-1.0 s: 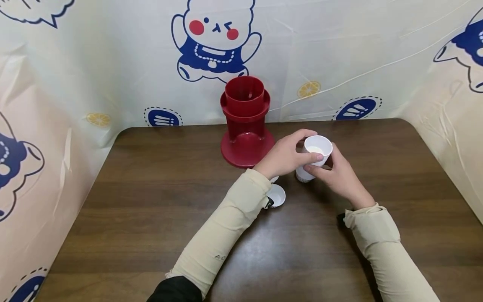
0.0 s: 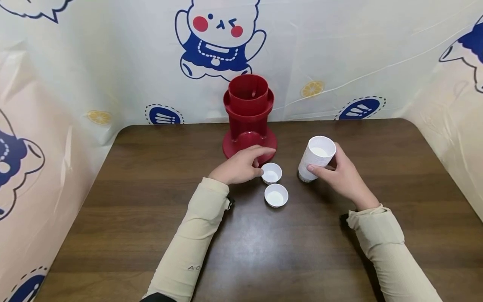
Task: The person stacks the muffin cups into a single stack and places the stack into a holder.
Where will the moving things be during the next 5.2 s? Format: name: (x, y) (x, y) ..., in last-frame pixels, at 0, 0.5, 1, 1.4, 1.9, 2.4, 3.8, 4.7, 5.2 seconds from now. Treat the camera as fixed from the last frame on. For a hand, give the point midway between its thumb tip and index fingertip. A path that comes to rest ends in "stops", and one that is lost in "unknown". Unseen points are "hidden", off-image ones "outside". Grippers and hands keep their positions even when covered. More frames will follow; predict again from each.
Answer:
white muffin cup: (271, 174) (271, 174) (272, 171) (272, 171) (269, 161) (277, 152) (312, 133) (328, 140) (324, 147)
left hand: (263, 161) (266, 171) (267, 170) (267, 172) (266, 163) (273, 152) (304, 132) (322, 138) (316, 145)

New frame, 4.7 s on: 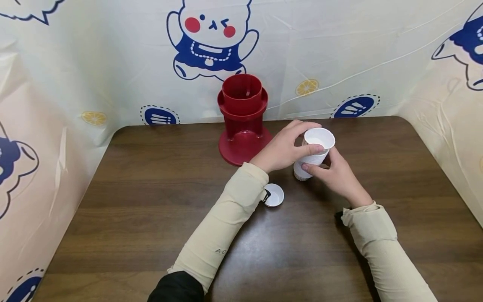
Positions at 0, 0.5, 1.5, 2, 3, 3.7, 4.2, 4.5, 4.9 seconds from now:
white muffin cup: (273, 195) (273, 195) (273, 195) (268, 187) (270, 157) (288, 137) (303, 133) (313, 133) (317, 140)
left hand: (315, 138) (310, 144) (268, 195) (263, 190) (268, 157) (284, 136) (300, 130) (310, 130) (315, 137)

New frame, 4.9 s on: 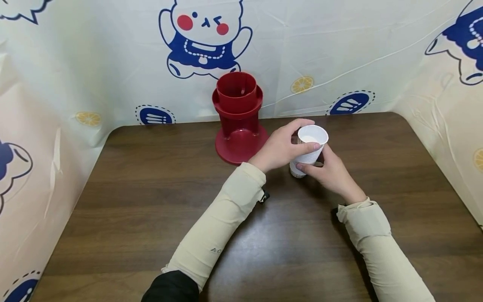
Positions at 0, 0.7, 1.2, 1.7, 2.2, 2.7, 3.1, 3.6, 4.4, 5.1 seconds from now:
stack of white muffin cups: (307, 155) (307, 153) (307, 153) (306, 154) (294, 142) (277, 107) (260, 73) (237, 37) (233, 67) (236, 71)
left hand: (309, 134) (303, 148) (301, 152) (299, 153) (285, 141) (266, 106) (249, 70) (226, 36) (223, 69) (225, 77)
right hand: (296, 152) (299, 153) (300, 155) (299, 157) (288, 144) (268, 108) (249, 73) (227, 40) (224, 69) (228, 80)

